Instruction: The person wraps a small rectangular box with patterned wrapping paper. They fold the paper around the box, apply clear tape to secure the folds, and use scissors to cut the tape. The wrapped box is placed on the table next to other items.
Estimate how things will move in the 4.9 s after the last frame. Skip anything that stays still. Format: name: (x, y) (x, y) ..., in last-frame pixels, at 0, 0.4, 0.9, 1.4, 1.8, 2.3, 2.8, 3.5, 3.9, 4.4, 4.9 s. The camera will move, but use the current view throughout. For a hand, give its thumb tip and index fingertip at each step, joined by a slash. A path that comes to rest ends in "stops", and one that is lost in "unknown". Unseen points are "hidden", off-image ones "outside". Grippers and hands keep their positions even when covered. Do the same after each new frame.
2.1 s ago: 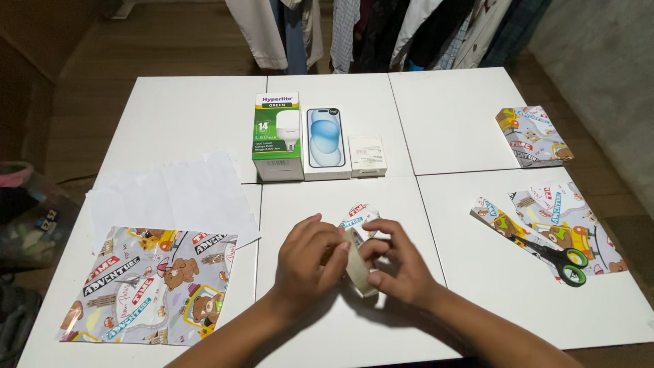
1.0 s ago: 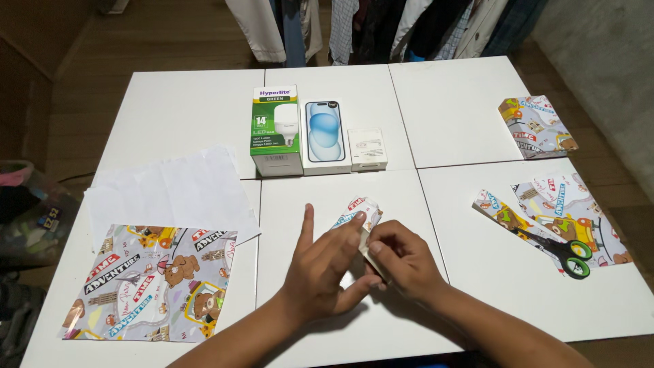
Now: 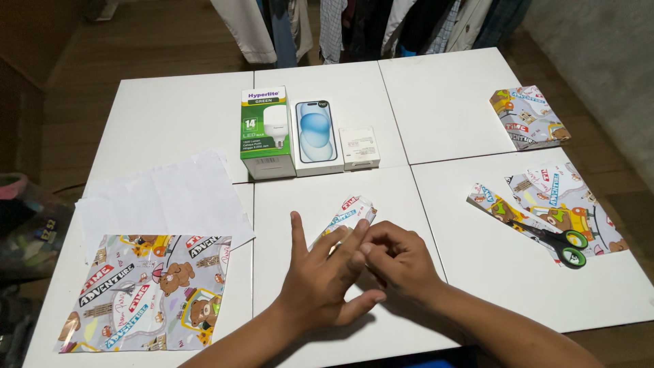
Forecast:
small slim box in patterned wrapping paper: (343, 220) (346, 220) (349, 221) (351, 213) (351, 209) (350, 227) (345, 237) stops
roll of clear tape: (361, 254) (357, 249) (372, 252) (369, 264) (363, 265) (375, 297) (371, 311) (366, 312) (365, 310) (363, 314) (363, 316)
black and green scissors: (554, 240) (554, 240) (554, 240) (554, 240) (554, 240) (554, 240) (556, 245) (569, 238) (435, 270) (415, 269) (415, 272)
left hand: (387, 298)/(360, 250) (389, 302)/(387, 256) (391, 301)/(372, 254) (373, 278)/(322, 196) (357, 271)/(359, 225) (365, 297)/(381, 251) (371, 314)/(383, 254) (371, 315)/(383, 253) (370, 316)/(383, 252) (369, 320)/(385, 256) (370, 322)/(386, 257)
right hand: (367, 248)/(365, 250) (370, 252)/(365, 233) (364, 263)/(365, 235) (374, 257)/(355, 216) (380, 241)/(358, 206) (485, 260)/(482, 235) (566, 257)/(576, 244) (575, 258)/(580, 245) (463, 280)/(462, 261) (442, 274)/(443, 256) (440, 274)/(444, 259)

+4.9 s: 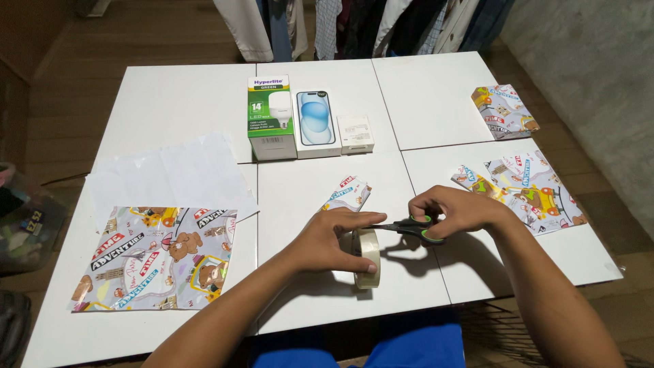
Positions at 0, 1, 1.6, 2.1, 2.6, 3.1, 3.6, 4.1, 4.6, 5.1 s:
small slim box in patterned wrapping paper: (344, 200) (345, 195) (352, 200) (352, 205) (356, 209) (349, 196) (345, 196) (342, 206) (344, 209) (349, 212)
roll of clear tape: (366, 258) (369, 253) (373, 249) (444, 198) (518, 193) (518, 186) stops
black and green scissors: (409, 228) (509, 201) (512, 193) stops
left hand: (370, 272)/(383, 218) (369, 270)/(371, 183) (374, 267)/(361, 176) (368, 240)/(333, 161) (368, 244)/(330, 161) (358, 253)/(329, 162) (365, 238)/(327, 162) (337, 205)/(328, 194) (338, 193)/(332, 196) (341, 206)/(332, 177)
right hand: (430, 237)/(433, 224) (521, 210)/(526, 202) (428, 248)/(426, 233) (440, 239)/(438, 209) (505, 215)/(505, 190) (389, 218)/(382, 199) (376, 206)/(374, 200) (380, 189)/(378, 195) (377, 191)/(373, 197) (383, 209)/(378, 211)

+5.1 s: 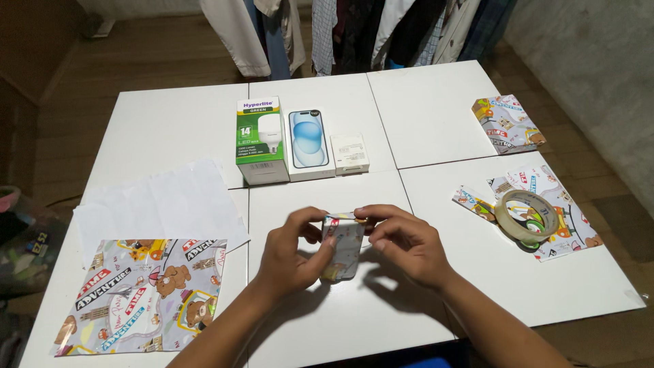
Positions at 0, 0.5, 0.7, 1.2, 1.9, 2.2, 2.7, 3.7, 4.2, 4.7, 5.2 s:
small slim box in patterned wrapping paper: (341, 246) (348, 246) (352, 243) (364, 245) (365, 249) (365, 249) (364, 251) (362, 255) (358, 269) (363, 252) (352, 248)
left hand: (332, 240)/(322, 210) (335, 252)/(343, 229) (337, 260)/(347, 237) (344, 272)/(355, 249) (348, 268)/(352, 253) (348, 268)/(352, 253) (345, 268)/(352, 250) (347, 273)/(357, 249) (348, 271)/(354, 245) (347, 273)/(354, 252) (340, 269)/(357, 257)
right hand: (378, 242)/(373, 244) (380, 251)/(377, 251) (386, 244)/(381, 242) (374, 249)/(376, 239) (382, 252)/(377, 241) (387, 252)/(375, 241) (388, 257)/(372, 247) (378, 257)/(372, 247) (376, 256)/(374, 247) (382, 259)/(372, 251) (374, 257)/(375, 253)

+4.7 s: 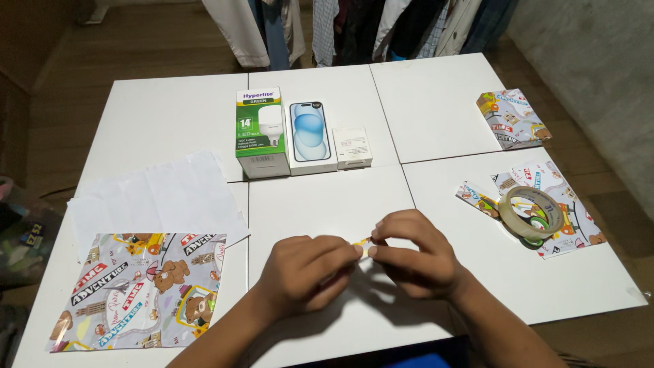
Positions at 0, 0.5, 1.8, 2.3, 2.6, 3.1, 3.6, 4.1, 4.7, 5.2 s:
small slim box in patterned wrapping paper: (365, 250) (354, 247) (364, 277) (372, 245) (331, 193) (347, 209) (330, 255) (336, 252) (350, 225) (368, 194)
left hand: (348, 272)/(355, 251) (341, 268)/(359, 257) (332, 273)/(351, 244) (332, 244)/(336, 224) (328, 221)/(326, 214) (337, 236)/(327, 202) (321, 240)/(351, 227) (313, 203)/(318, 195) (336, 218)/(334, 210) (346, 205)/(341, 195)
right hand: (384, 258)/(375, 250) (376, 256)/(377, 252) (387, 234)/(371, 231) (367, 215)/(352, 221) (349, 218)/(344, 199) (357, 225)/(351, 204) (344, 260)/(331, 242) (352, 259)/(334, 243) (358, 235)/(343, 212) (373, 204)/(365, 187)

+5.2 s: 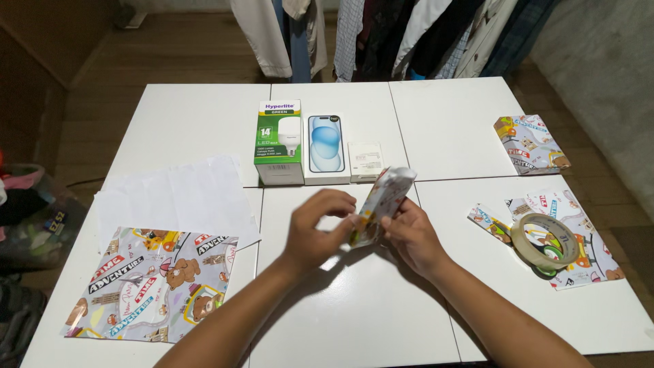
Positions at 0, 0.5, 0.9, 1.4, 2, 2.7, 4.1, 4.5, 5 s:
small slim box in patterned wrapping paper: (380, 208) (381, 205) (378, 210) (370, 223) (366, 226) (362, 222) (364, 226) stops
left hand: (358, 217)/(354, 207) (366, 240)/(371, 200) (358, 250)/(366, 195) (348, 257)/(357, 214) (342, 252)/(347, 226) (337, 245)/(345, 224) (342, 244)/(351, 227) (345, 244)/(350, 224) (338, 243)/(352, 226)
right hand: (384, 218)/(378, 200) (385, 220)/(374, 203) (376, 227)/(369, 209) (378, 240)/(368, 217) (371, 243)/(360, 224) (379, 239)/(389, 219) (378, 241)/(361, 224) stops

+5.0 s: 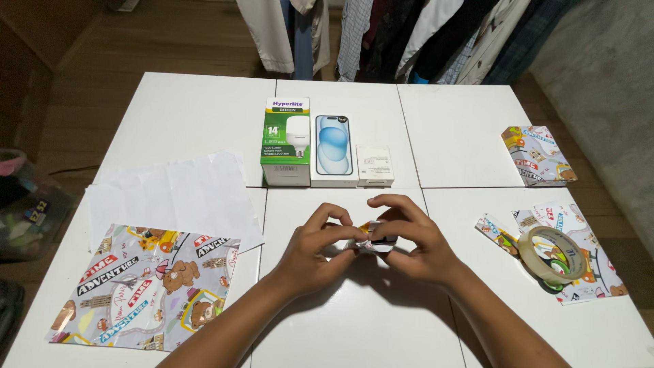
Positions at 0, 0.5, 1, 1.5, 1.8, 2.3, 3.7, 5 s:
left hand: (349, 252)/(365, 236) (352, 253)/(365, 235) (351, 255)/(357, 238) (357, 255)/(349, 195) (356, 237)/(337, 176) (358, 231)/(333, 167) (363, 251)/(364, 240) (375, 247)/(375, 243)

